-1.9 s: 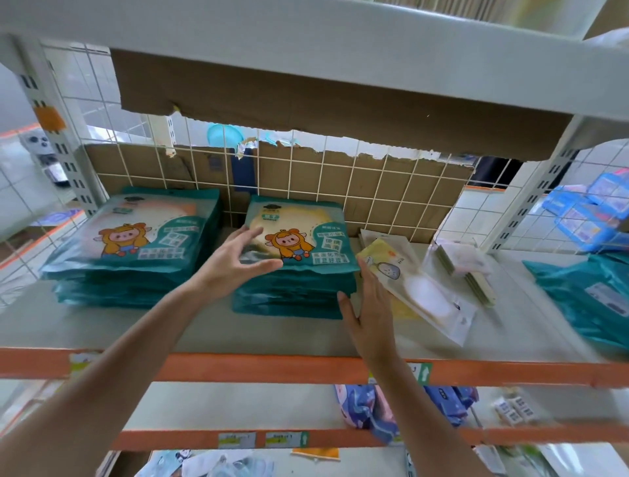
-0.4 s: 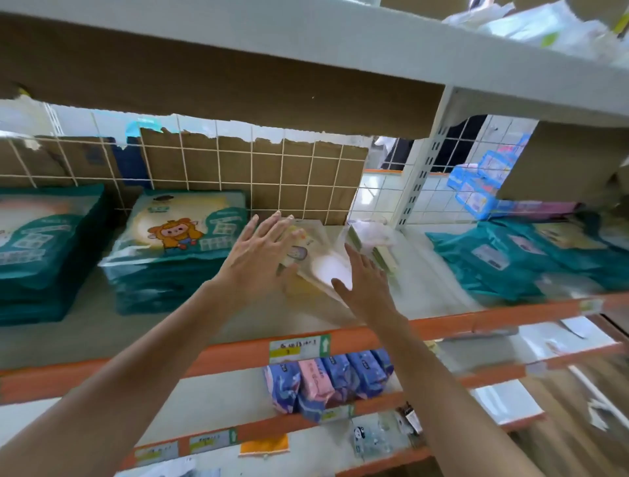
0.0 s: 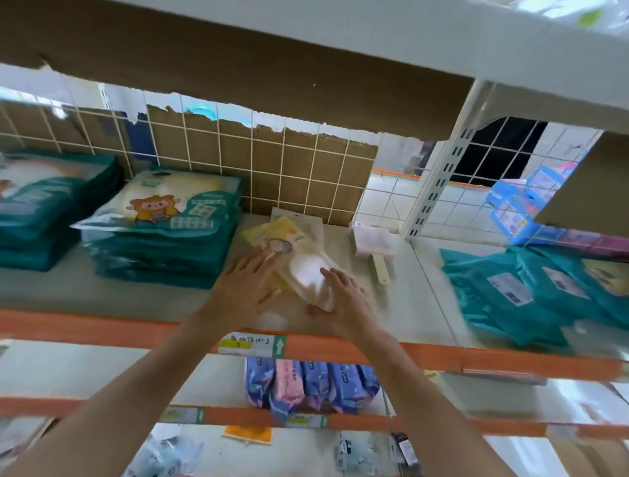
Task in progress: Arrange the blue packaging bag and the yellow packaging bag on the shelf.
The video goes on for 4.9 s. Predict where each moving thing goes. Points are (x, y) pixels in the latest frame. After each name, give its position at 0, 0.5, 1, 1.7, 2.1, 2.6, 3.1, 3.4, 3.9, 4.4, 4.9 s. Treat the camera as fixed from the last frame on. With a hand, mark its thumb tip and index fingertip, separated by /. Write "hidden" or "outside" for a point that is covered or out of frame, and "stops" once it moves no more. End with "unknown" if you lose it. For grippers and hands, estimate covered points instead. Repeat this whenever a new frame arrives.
yellow packaging bag with yellow bear mirror: (296, 260) (294, 241) (332, 241) (329, 226) (333, 219) (332, 206) (312, 236) (321, 257) (309, 253) (304, 255) (296, 254)
left hand: (277, 299)/(276, 262) (268, 295)/(272, 246) (319, 231)/(319, 217) (307, 208)/(307, 213) (318, 235)/(313, 177) (301, 212)/(320, 193) (290, 235)/(295, 214) (269, 281)/(258, 247) (264, 293)/(258, 265) (264, 290)/(257, 265) (268, 294)/(254, 267)
right hand: (304, 305)/(321, 264) (329, 279)/(330, 286) (383, 203)/(378, 208) (364, 231)/(369, 226) (356, 226)/(361, 219) (341, 213)/(345, 199) (328, 241)/(331, 240) (337, 256)/(342, 258) (319, 243)/(326, 246) (327, 246)/(334, 237) (315, 246)/(327, 235)

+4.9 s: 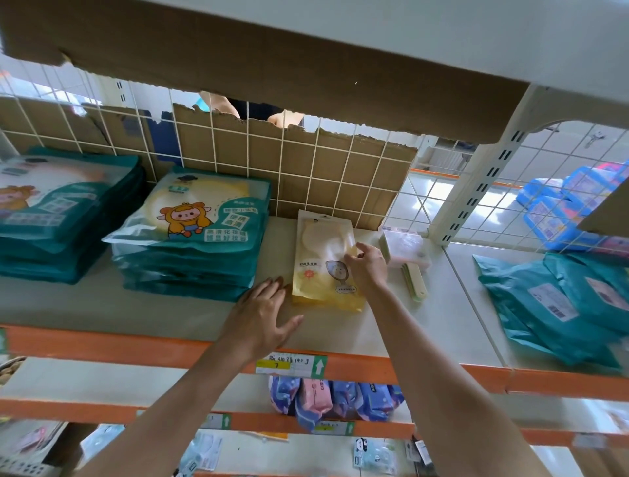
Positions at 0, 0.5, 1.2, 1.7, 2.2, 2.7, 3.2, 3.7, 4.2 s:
left hand: (305, 310)/(286, 277) (305, 308)/(286, 276) (304, 307)/(287, 272) (306, 300)/(289, 258) (458, 344)/(444, 297) (621, 393)/(603, 337) outside/(626, 272) outside outside
right hand: (347, 254)/(358, 241) (350, 253)/(357, 245) (360, 257)/(373, 240) (395, 301)/(407, 269) (521, 349)/(529, 308) outside outside outside outside

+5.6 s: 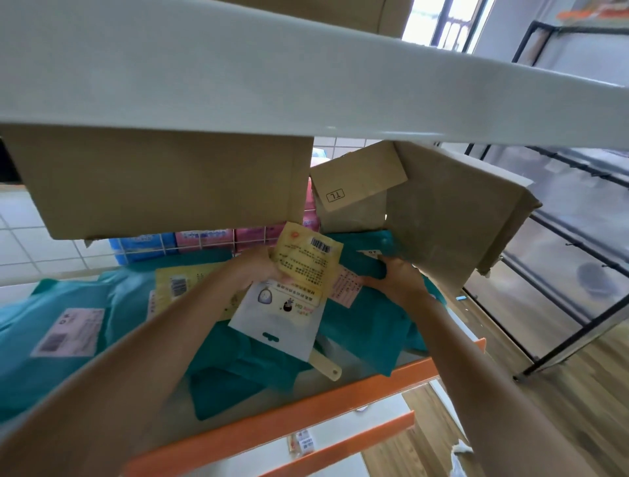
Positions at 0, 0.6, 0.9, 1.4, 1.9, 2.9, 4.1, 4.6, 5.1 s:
yellow packaging bag with green bear mirror: (289, 290) (226, 285) (197, 290) (124, 305) outside hidden hidden outside hidden
teal-blue packaging bag with cartoon girl: (369, 303) (344, 304) (336, 305) (317, 308) (233, 349) outside outside outside hidden
left hand: (292, 287)/(289, 272) (222, 270)/(221, 259) (195, 273)/(195, 260) (119, 283)/(107, 281) outside unknown
right hand: (353, 279)/(371, 261) (349, 290)/(363, 264) (347, 286)/(358, 278) (332, 285)/(334, 271) (225, 331)/(235, 301) outside outside outside unknown

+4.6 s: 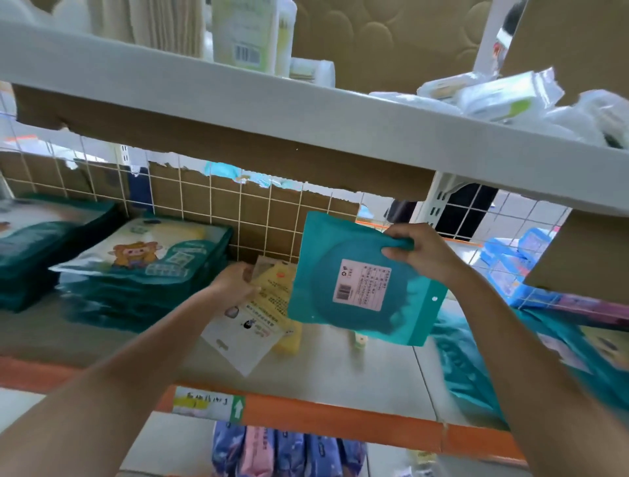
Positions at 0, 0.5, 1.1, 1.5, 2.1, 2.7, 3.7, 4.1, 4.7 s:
teal-blue packaging bag with cartoon girl: (366, 280) (316, 289) (182, 291) (92, 294) outside (5, 206) outside outside outside
left hand: (261, 286)/(258, 274) (210, 256)/(219, 227) (27, 275)/(39, 223) outside outside outside outside outside outside
right hand: (381, 250)/(377, 244) (320, 260)/(317, 252) (168, 256)/(162, 248) (68, 254)/(53, 244) outside outside outside (31, 192)/(77, 160) (8, 226)/(22, 218)

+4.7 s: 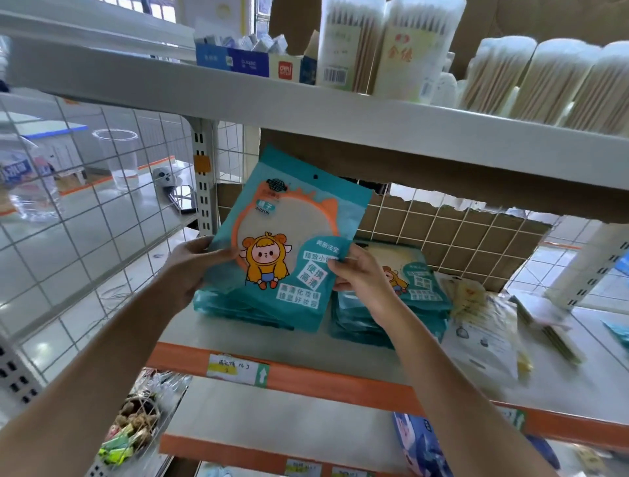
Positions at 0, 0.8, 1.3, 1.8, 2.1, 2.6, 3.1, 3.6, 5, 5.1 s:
yellow packaging bag with green bear mirror: (482, 325) (482, 325) (482, 325) (482, 325) (482, 325) (482, 325) (482, 325) (482, 325) (525, 304) (528, 299)
teal-blue packaging bag with cartoon girl: (286, 239) (258, 243) (266, 255) (261, 249) stops
left hand: (240, 253)/(236, 243) (222, 245)/(220, 246) (234, 250)/(213, 233) (276, 282)/(281, 256) (278, 282)/(279, 253) (313, 322)/(324, 276) (414, 368)/(409, 311) (501, 406)/(501, 354) (556, 271)/(546, 270) (568, 256)/(555, 256)
right hand: (328, 263)/(326, 254) (292, 318)/(306, 294) (297, 323)/(309, 306) (297, 325)/(308, 305) (297, 324)/(308, 305) (329, 359)/(334, 333) (439, 387)/(439, 353) (545, 413)/(545, 376) (533, 326)/(535, 301) (533, 325)/(534, 313)

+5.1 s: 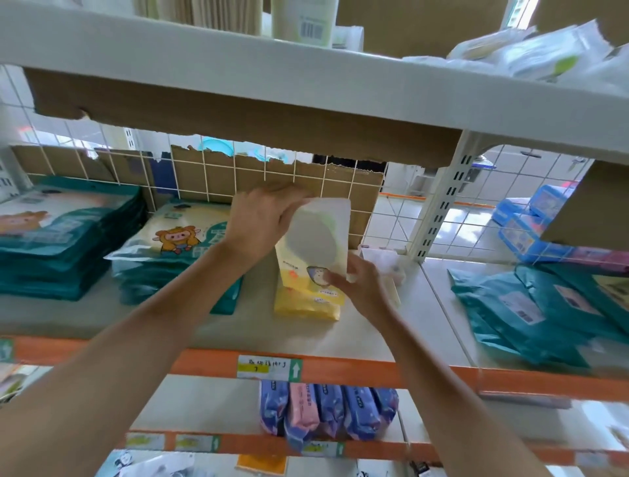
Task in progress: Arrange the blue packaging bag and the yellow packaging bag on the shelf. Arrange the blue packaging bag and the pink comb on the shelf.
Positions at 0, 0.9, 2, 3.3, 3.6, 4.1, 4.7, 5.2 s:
yellow packaging bag with green bear mirror: (314, 248) (347, 269) (320, 276) (311, 273) (305, 269) stops
left hand: (302, 194)/(306, 197) (290, 297)/(278, 268) (281, 318)/(268, 283) (282, 316)/(270, 282) (283, 313)/(270, 272) (376, 323)/(367, 282) (537, 377)/(513, 326) (571, 326)/(552, 285)
right hand: (322, 273)/(327, 262) (353, 269)/(356, 266) (331, 269)/(343, 258) (296, 303)/(332, 261) (314, 300)/(349, 267) (428, 343)/(448, 303) (588, 399)/(607, 352) (602, 347)/(620, 309)

